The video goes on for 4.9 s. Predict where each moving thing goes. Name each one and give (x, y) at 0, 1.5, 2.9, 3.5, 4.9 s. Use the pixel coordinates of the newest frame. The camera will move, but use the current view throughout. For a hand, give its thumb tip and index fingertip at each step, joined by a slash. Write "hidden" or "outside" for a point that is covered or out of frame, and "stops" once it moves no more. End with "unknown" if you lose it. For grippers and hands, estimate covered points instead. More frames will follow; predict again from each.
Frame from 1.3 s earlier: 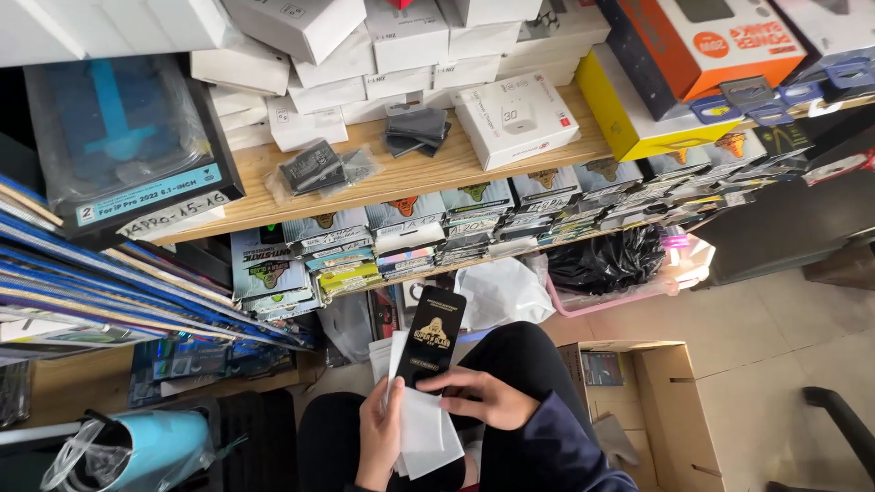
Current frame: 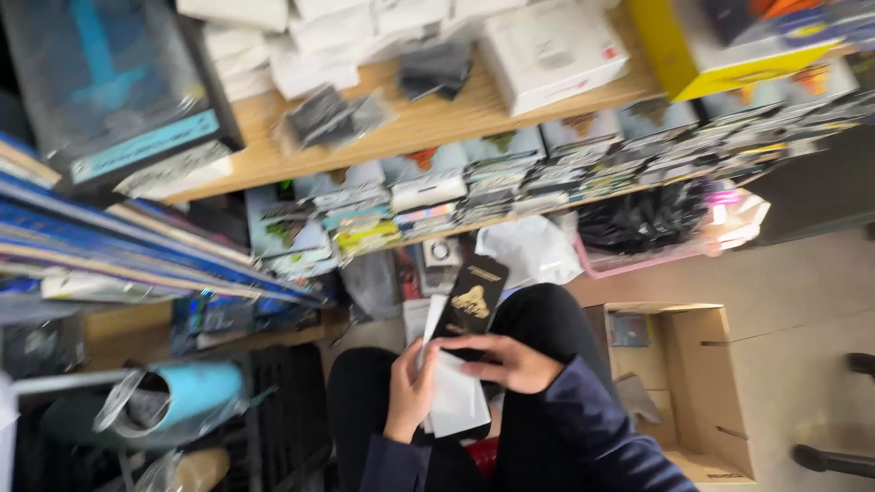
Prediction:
left hand: (434, 347)/(444, 342) (447, 344)/(446, 345) (440, 345)/(449, 355) (440, 340)/(452, 348) (433, 342)/(439, 364)
right hand: (462, 369)/(435, 345) (502, 310)/(503, 272) (471, 363)/(453, 352) (463, 367)/(441, 341) (494, 310)/(493, 267)

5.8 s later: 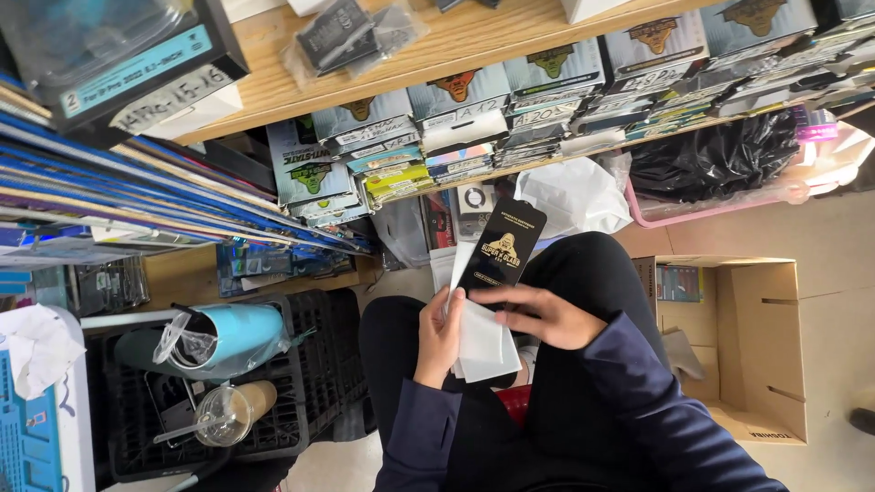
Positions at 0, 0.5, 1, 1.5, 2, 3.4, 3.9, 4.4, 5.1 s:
black screen protector with gold logo: (502, 251) (519, 262) (514, 256) (509, 261) (500, 273) (503, 274) (476, 260) (512, 281) (497, 270)
white paper sleeve: (476, 320) (485, 328) (484, 323) (497, 331) (495, 347) (492, 348) (480, 337) (493, 352) (491, 347)
stack of white paper sleeves: (472, 328) (479, 333) (475, 331) (466, 307) (462, 290) (461, 282) (461, 326) (468, 281) (458, 281)
left hand: (461, 294)/(466, 316) (474, 302)/(481, 318) (468, 303)/(481, 310) (468, 292)/(487, 292) (481, 297)/(493, 294) (479, 297)/(489, 306) (455, 291)/(469, 295) (484, 305)/(494, 306) (475, 297)/(487, 296)
right hand: (493, 316)/(470, 294) (511, 283)/(500, 248) (540, 252)/(586, 205) (511, 269)/(504, 260) (506, 282)/(518, 220) (508, 286)/(494, 257) (496, 322)/(477, 320) (519, 272)/(517, 228) (511, 282)/(494, 260)

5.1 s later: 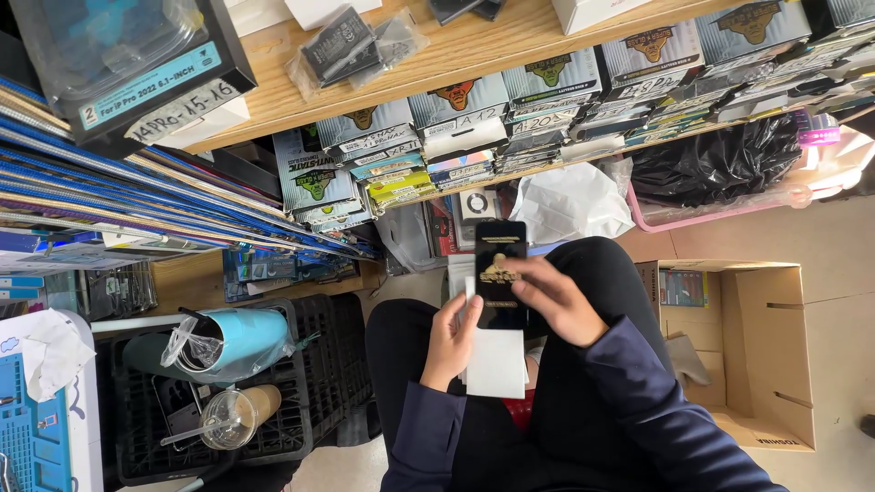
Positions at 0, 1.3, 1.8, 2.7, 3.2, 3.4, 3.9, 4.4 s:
black screen protector with gold logo: (500, 273) (513, 282) (542, 250) (522, 269) (509, 278) (497, 287) hidden hidden
white paper sleeve: (495, 350) (500, 354) (493, 346) (498, 356) (497, 358) (494, 353) (515, 310) (748, 304)
stack of white paper sleeves: (462, 284) (469, 286) (468, 278) (470, 283) (468, 279) (472, 275) (465, 297) (482, 319)
left hand: (479, 300)/(490, 300) (494, 302)/(501, 307) (478, 299)/(489, 302) (488, 305)/(495, 310) (488, 306)/(494, 315) (480, 301)/(488, 313) (451, 289)/(477, 300) (458, 292)/(482, 303)
right hand: (514, 285)/(498, 264) (511, 273)/(504, 272) (554, 245)/(542, 232) (526, 273)/(524, 280) (523, 272)/(517, 248) (513, 281)/(504, 279) (562, 264)/(562, 254) (800, 319)/(803, 324)

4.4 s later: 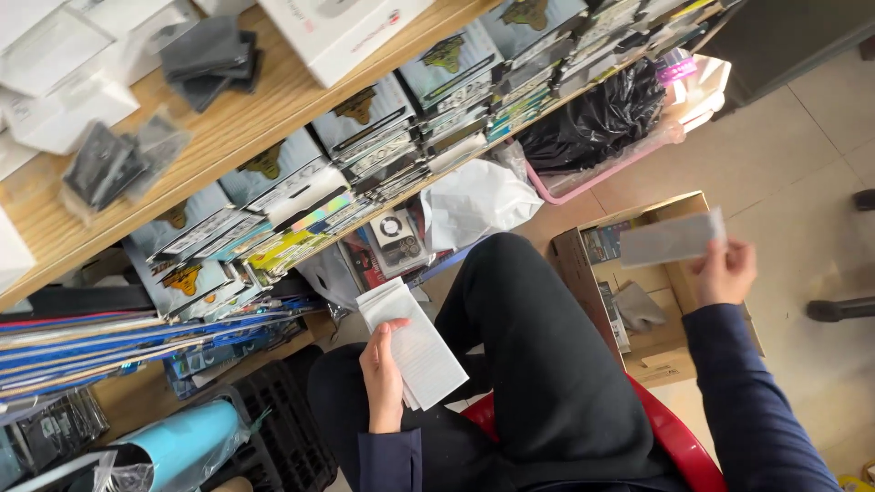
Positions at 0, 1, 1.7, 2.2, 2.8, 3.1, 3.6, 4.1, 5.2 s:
stack of white paper sleeves: (416, 344) (411, 342) (400, 346) (390, 308) (385, 313) (379, 314) (389, 345) (397, 350) (400, 349)
black screen protector with gold logo: hidden hidden hidden hidden (432, 275) (421, 269) (441, 263) (416, 283) (411, 280)
left hand: (382, 326)/(412, 327) (380, 332)/(386, 310) (391, 331)/(377, 310) (414, 330)/(414, 322) (420, 335)/(422, 336) (415, 333)/(416, 335) (391, 328)/(405, 333) stops
right hand: (716, 240)/(720, 243) (639, 308)/(648, 301) (416, 292)/(404, 277) (432, 264)/(428, 280) (438, 251)/(435, 257) (418, 257)/(415, 264) (461, 226)/(449, 220) (420, 265)/(408, 230) (423, 265)/(408, 233)

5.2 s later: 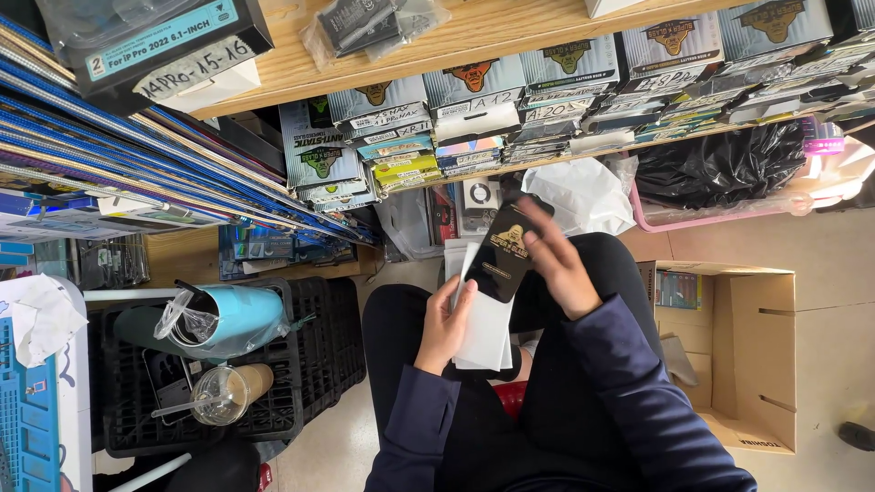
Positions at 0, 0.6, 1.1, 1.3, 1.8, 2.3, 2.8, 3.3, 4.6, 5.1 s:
black screen protector with gold logo: (510, 246) (497, 237) (477, 228) (480, 230) (490, 234) (515, 249) (519, 253) (510, 245) (495, 238) (477, 231)
white paper sleeve: (481, 320) (475, 313) (468, 307) (471, 308) (474, 311) (484, 322) (487, 325) (482, 319) (475, 314) (469, 310)
left hand: (476, 284)/(483, 293) (464, 281)/(470, 298) (455, 269)/(472, 269) (456, 272)/(469, 271) (463, 278)/(474, 271) (484, 285)/(492, 294) (485, 287)/(492, 302) (474, 284)/(480, 300) (464, 280)/(470, 297) (452, 270)/(467, 276)
right hand: (529, 236)/(523, 202) (510, 254)/(501, 232) (486, 292)/(467, 283) (498, 267)/(480, 257) (489, 292)/(466, 271) (519, 241)/(524, 199) (535, 233)/(534, 198) (502, 264)/(491, 236) (503, 257)/(488, 247) (487, 286)/(467, 263)

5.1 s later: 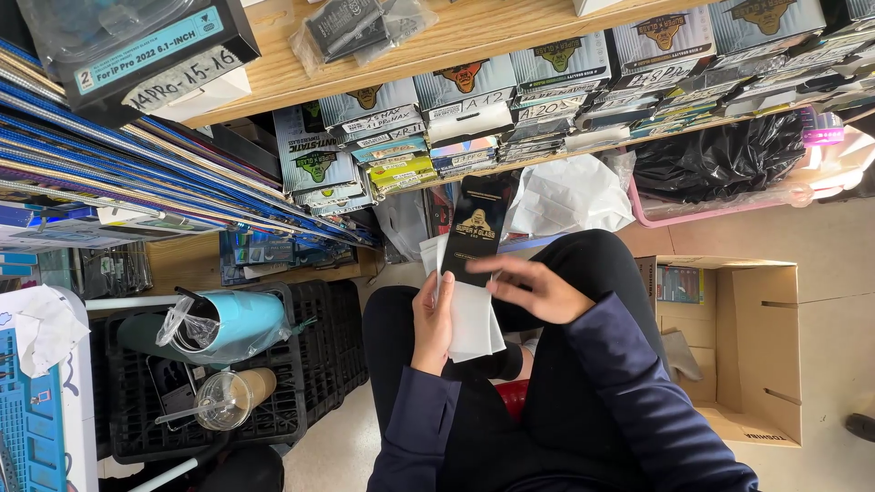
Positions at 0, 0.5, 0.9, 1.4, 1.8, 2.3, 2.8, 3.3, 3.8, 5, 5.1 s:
black screen protector with gold logo: (474, 230) (509, 246) (500, 239) (505, 242) (515, 250) (510, 247) (494, 237) (476, 229) (510, 246) stops
white paper sleeve: (468, 309) (480, 320) (479, 317) (481, 317) (484, 323) (482, 321) (475, 313) (469, 309) (482, 321) stops
left hand: (450, 269)/(465, 275) (473, 288)/(481, 292) (471, 277)/(482, 283) (471, 285)/(477, 300) (482, 286)/(486, 304) (476, 283)/(482, 300) (463, 279)/(473, 279) (456, 272)/(469, 281) (475, 288)/(481, 298) stops
right hand: (485, 284)/(464, 263) (531, 234)/(538, 198) (487, 286)/(465, 271) (494, 274)/(478, 248) (540, 231)/(549, 189) (529, 235)/(528, 198) (503, 255)/(490, 234) (486, 285)/(472, 287) (515, 244)/(517, 201) (535, 235)/(539, 194) (513, 246)/(507, 209)

